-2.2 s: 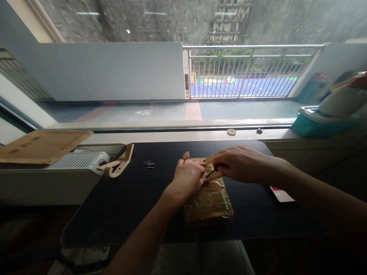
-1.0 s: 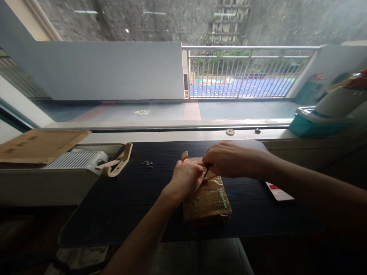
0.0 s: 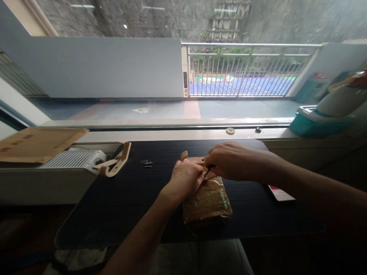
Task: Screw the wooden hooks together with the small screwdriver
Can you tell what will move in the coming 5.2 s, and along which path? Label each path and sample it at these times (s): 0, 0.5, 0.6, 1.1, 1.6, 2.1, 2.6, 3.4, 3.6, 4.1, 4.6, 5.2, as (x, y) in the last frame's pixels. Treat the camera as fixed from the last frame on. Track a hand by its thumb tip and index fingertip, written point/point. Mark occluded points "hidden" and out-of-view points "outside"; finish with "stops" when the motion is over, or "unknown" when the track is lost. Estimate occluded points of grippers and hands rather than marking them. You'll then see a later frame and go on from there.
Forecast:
right hand: (214, 168)/(217, 173) (213, 167)/(214, 172) (214, 168)/(216, 174) (211, 164)/(213, 169) (206, 165)/(204, 168) (209, 165)/(209, 165) (213, 163)/(215, 169) (209, 164)/(215, 171) (209, 164)/(213, 168) (209, 163)/(213, 169) (211, 163)/(215, 169) (212, 161)/(213, 166)

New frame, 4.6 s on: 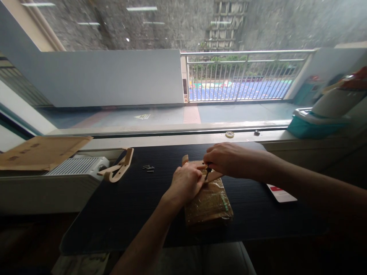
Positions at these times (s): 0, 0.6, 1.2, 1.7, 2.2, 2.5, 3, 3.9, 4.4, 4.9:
small black screwdriver: (208, 170) (209, 168) (208, 170) (207, 172) (208, 170) (210, 172) (209, 179) (210, 169) (209, 170) (205, 174)
right hand: (211, 165)/(215, 171) (212, 163)/(213, 168) (210, 165)/(208, 167) (210, 165)/(210, 168) (209, 165)/(206, 165) (211, 166)/(208, 165) (210, 173)/(204, 165) (215, 166)/(209, 167) (212, 166)/(214, 170) (206, 168)/(209, 174)

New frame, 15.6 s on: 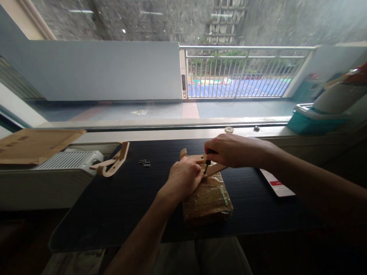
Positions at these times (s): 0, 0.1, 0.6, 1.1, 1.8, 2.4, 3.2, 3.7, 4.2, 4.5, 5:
left hand: (204, 174)/(199, 181) (203, 175)/(199, 182) (204, 174)/(199, 182) (204, 174)/(199, 183) (204, 174)/(199, 182) (203, 174)/(198, 182) (204, 174)/(199, 182) (204, 174)/(200, 182) (204, 174)/(200, 182) (204, 174)/(201, 180) (198, 173)/(201, 156)

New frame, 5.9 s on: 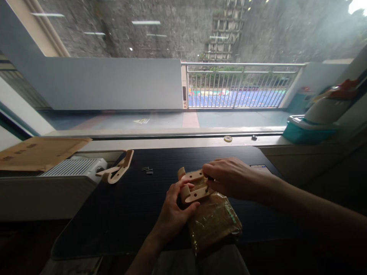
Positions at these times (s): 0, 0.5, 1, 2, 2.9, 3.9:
left hand: (195, 203)/(188, 181) (200, 197)/(200, 196) (201, 194)/(202, 199) (203, 191)/(201, 198) stops

